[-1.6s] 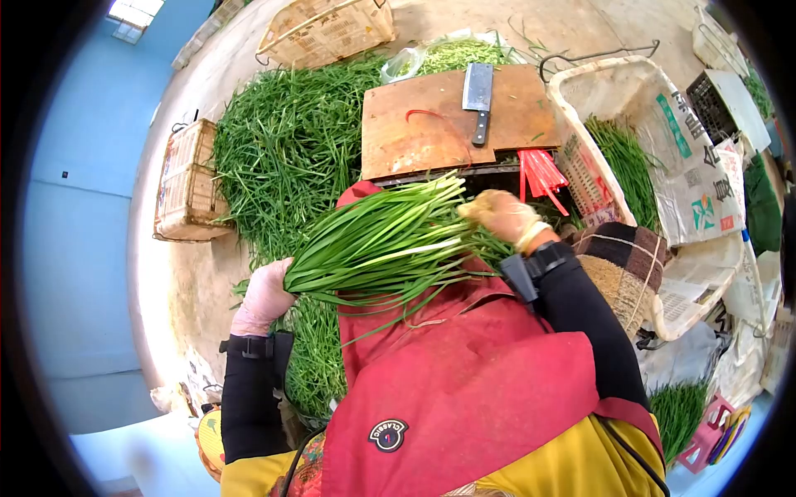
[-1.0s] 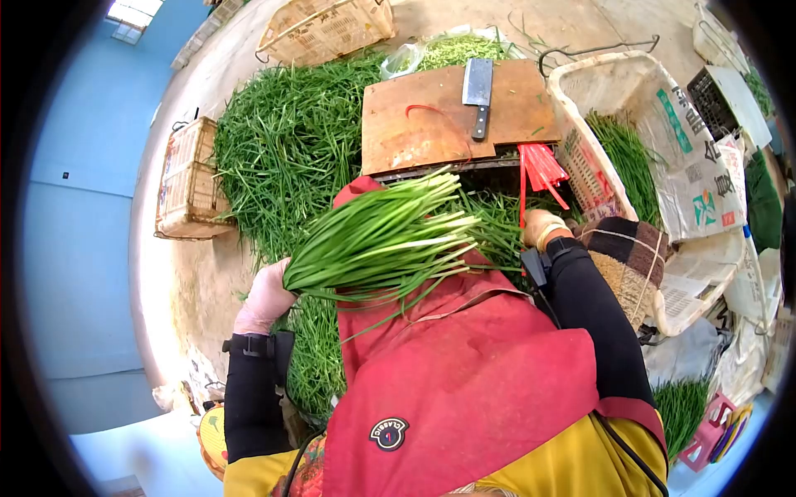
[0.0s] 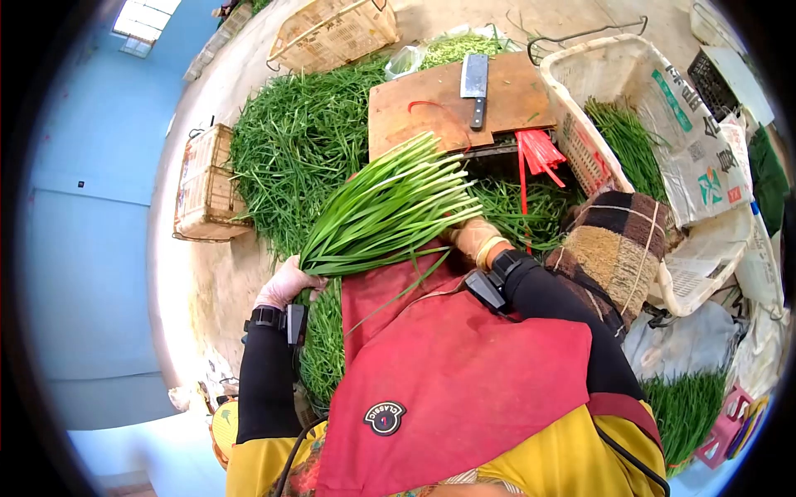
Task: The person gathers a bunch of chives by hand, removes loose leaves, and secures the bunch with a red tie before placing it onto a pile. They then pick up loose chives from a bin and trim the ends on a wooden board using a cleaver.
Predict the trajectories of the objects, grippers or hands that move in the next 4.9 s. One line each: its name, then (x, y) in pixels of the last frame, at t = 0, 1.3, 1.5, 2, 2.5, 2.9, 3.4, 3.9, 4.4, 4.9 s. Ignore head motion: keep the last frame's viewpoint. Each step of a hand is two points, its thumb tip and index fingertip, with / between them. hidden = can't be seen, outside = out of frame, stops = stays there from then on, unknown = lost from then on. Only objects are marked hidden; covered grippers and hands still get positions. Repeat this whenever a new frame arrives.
large bunch of cleaned chives: (392, 209) (416, 245) (410, 244) (405, 231) (438, 220) (443, 221) (450, 222) (453, 224) (458, 225) (449, 221)
left hand: (325, 280)/(327, 268) (362, 347)/(369, 283) (337, 352)/(359, 311) (388, 215)/(380, 170) (413, 233)/(439, 208) (401, 238)/(437, 212) (427, 258)/(448, 212) (429, 261)/(450, 216) (429, 260)/(451, 221) (417, 254)/(441, 216)
right hand: (443, 229)/(443, 213) (485, 181)/(458, 185) (477, 169)/(448, 173) (465, 153)/(437, 153) (516, 144)/(468, 137) (496, 202)/(485, 156) (557, 140)/(557, 140) (508, 177)/(500, 167) (511, 191)/(497, 183) (529, 217)/(532, 205)

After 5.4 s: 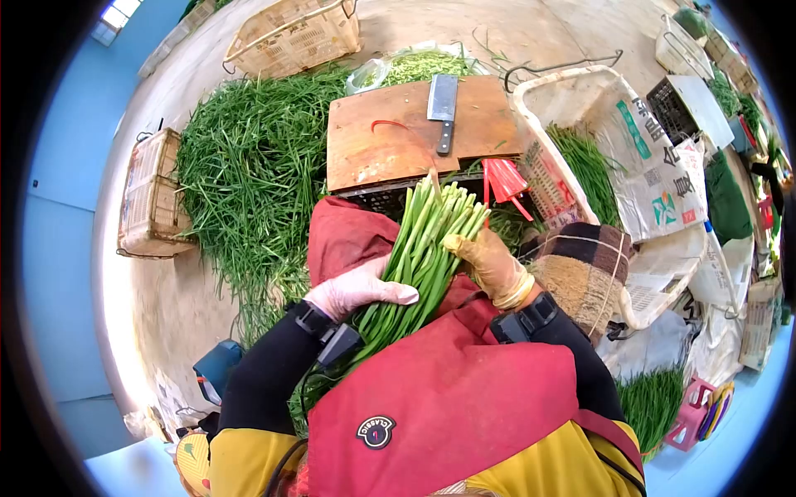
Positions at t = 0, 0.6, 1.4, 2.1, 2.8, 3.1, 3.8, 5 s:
large bunch of cleaned chives: (414, 267) (414, 286) (420, 270) (420, 275) (419, 271) (428, 280) stops
left hand: (417, 293)/(430, 261) (413, 279)/(434, 271) (393, 276)/(417, 263) (388, 281)/(412, 263) (380, 282)/(404, 264) (411, 297)/(427, 263) (406, 280)/(425, 272) (406, 290)/(422, 273)
right hand: (449, 233)/(433, 222) (447, 256)/(420, 243) (552, 241)/(553, 227) (456, 250)/(455, 209) (580, 204)/(575, 184) (456, 247)/(439, 227) (472, 247)/(471, 212) (520, 183)/(511, 186)

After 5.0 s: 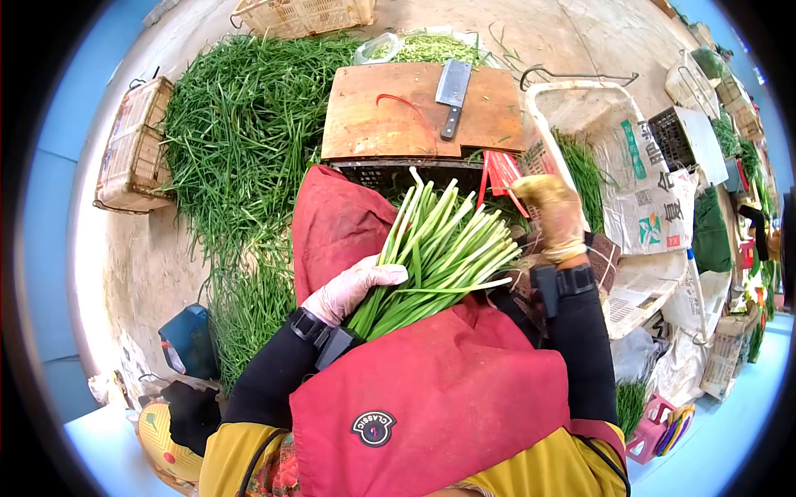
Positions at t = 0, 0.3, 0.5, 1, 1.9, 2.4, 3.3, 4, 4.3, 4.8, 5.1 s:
large bunch of cleaned chives: (429, 263) (428, 261) (430, 263) (429, 265) (431, 260) (419, 267) (419, 274) (413, 275) (418, 283) (415, 293) (414, 297)
left hand: (403, 271)/(419, 256) (403, 266)/(420, 252) (406, 267)/(421, 252) (405, 270)/(421, 255) (401, 271)/(417, 253) (402, 277)/(418, 251) (432, 303)/(439, 255) (422, 229)/(428, 228) (431, 232)/(436, 242) (443, 232)/(429, 220) (458, 225)/(451, 222)
right hand: (531, 180)/(521, 181) (546, 207)/(535, 194) (516, 213)/(511, 184) (492, 236)/(479, 211) (559, 191)/(543, 172) (501, 273)/(486, 239) (453, 233)/(444, 214) (452, 234)/(448, 201) (460, 244)/(444, 193) (454, 243)/(448, 204) (451, 250)/(447, 227)

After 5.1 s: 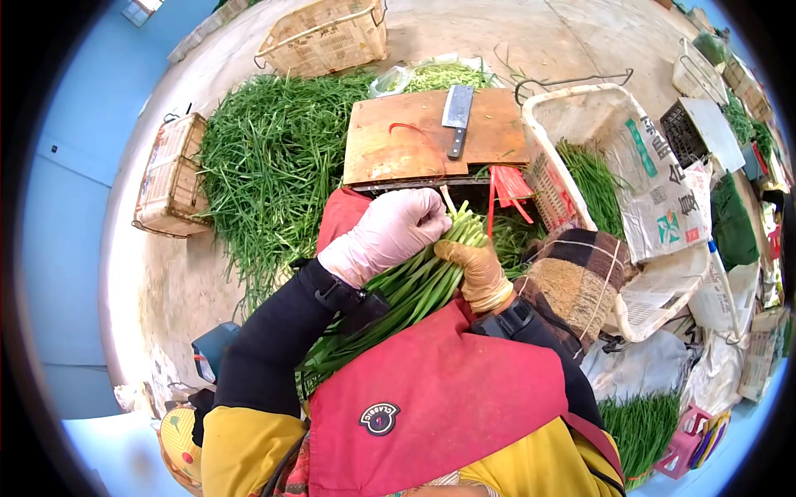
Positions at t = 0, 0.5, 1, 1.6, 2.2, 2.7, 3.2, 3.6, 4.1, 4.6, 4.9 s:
large bunch of cleaned chives: (408, 288) (407, 292) (397, 302) (403, 297) (405, 305) (404, 309) (431, 278) (469, 258) (482, 267) (479, 268) (475, 279)
left hand: (442, 222)/(436, 220) (450, 230)/(455, 223) (355, 134)/(355, 133) (465, 238)/(452, 237) (414, 264)/(429, 263) (410, 269)/(423, 264) (363, 271)/(365, 270) (362, 215)/(361, 205) (463, 265)/(461, 258) (454, 255)/(455, 251) (440, 238)/(433, 232)
right hand: (438, 245)/(436, 226) (444, 242)/(443, 225) (447, 243)/(441, 220) (446, 245)/(449, 224) (461, 235)/(460, 212) (464, 236)/(464, 214) (535, 217)/(531, 196) (591, 212)/(591, 187) (581, 223)/(587, 198) (575, 225)/(584, 199) (568, 231)/(574, 203)

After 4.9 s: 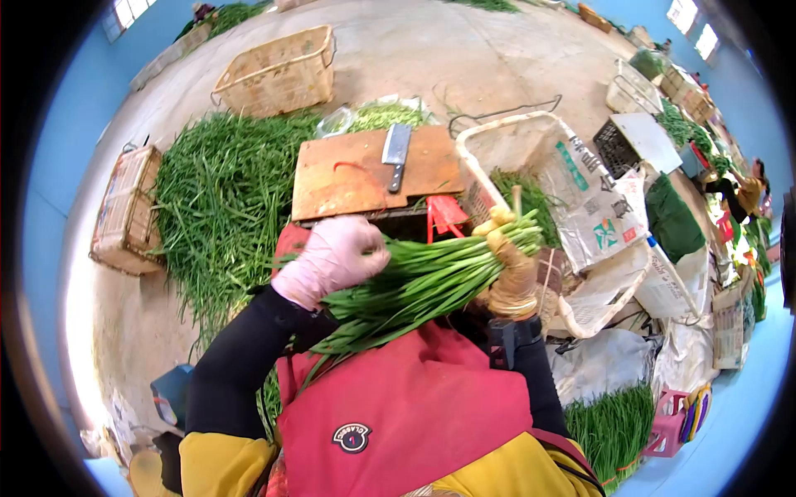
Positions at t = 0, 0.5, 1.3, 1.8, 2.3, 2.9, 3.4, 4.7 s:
large bunch of cleaned chives: (417, 283) (393, 314) (524, 228) (482, 221) (393, 166) (333, 111) (252, 120) (338, 164)
left hand: (383, 252)/(377, 248) (545, 236)/(556, 208) (350, 288)/(356, 258) (295, 198)/(298, 170) (426, 225)/(372, 105) (354, 143)/(313, 86) (266, 108)/(253, 98) (360, 166)/(362, 138)
right hand: (493, 232)/(497, 210) (446, 251)/(471, 209) (646, 206)/(652, 182) (565, 140)/(573, 122) (418, 91)/(405, 83) (310, 67)/(320, 54) (346, 89)/(350, 79) (371, 176)/(375, 175)

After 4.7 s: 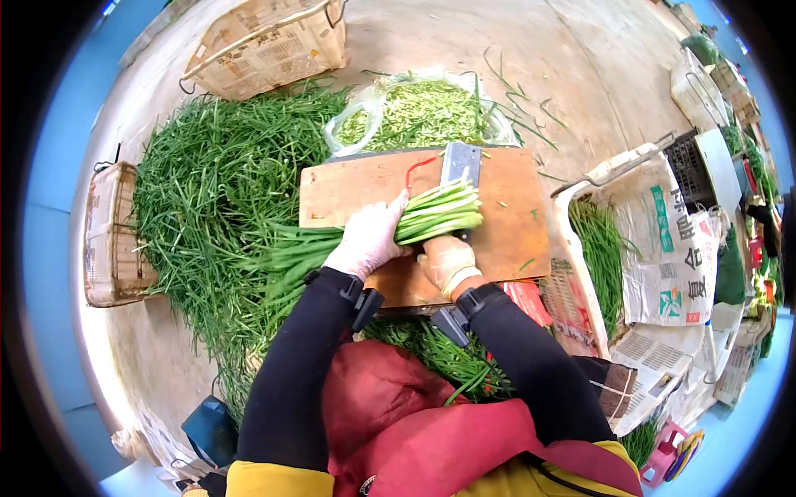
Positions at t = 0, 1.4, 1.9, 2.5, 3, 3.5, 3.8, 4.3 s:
handful of untrimmed chives: hidden hidden hidden hidden (581, 250) (603, 268) (607, 272) (693, 305)
left hand: (406, 246)/(405, 190) (416, 265)/(420, 189) (412, 267)/(425, 191) unknown
right hand: (422, 254)/(427, 246) (642, 255)/(639, 239) (602, 272)/(599, 258) (573, 221)/(590, 214) (570, 225)/(581, 209) (605, 248)/(604, 231) (610, 259)/(606, 241) (723, 301)/(732, 289)

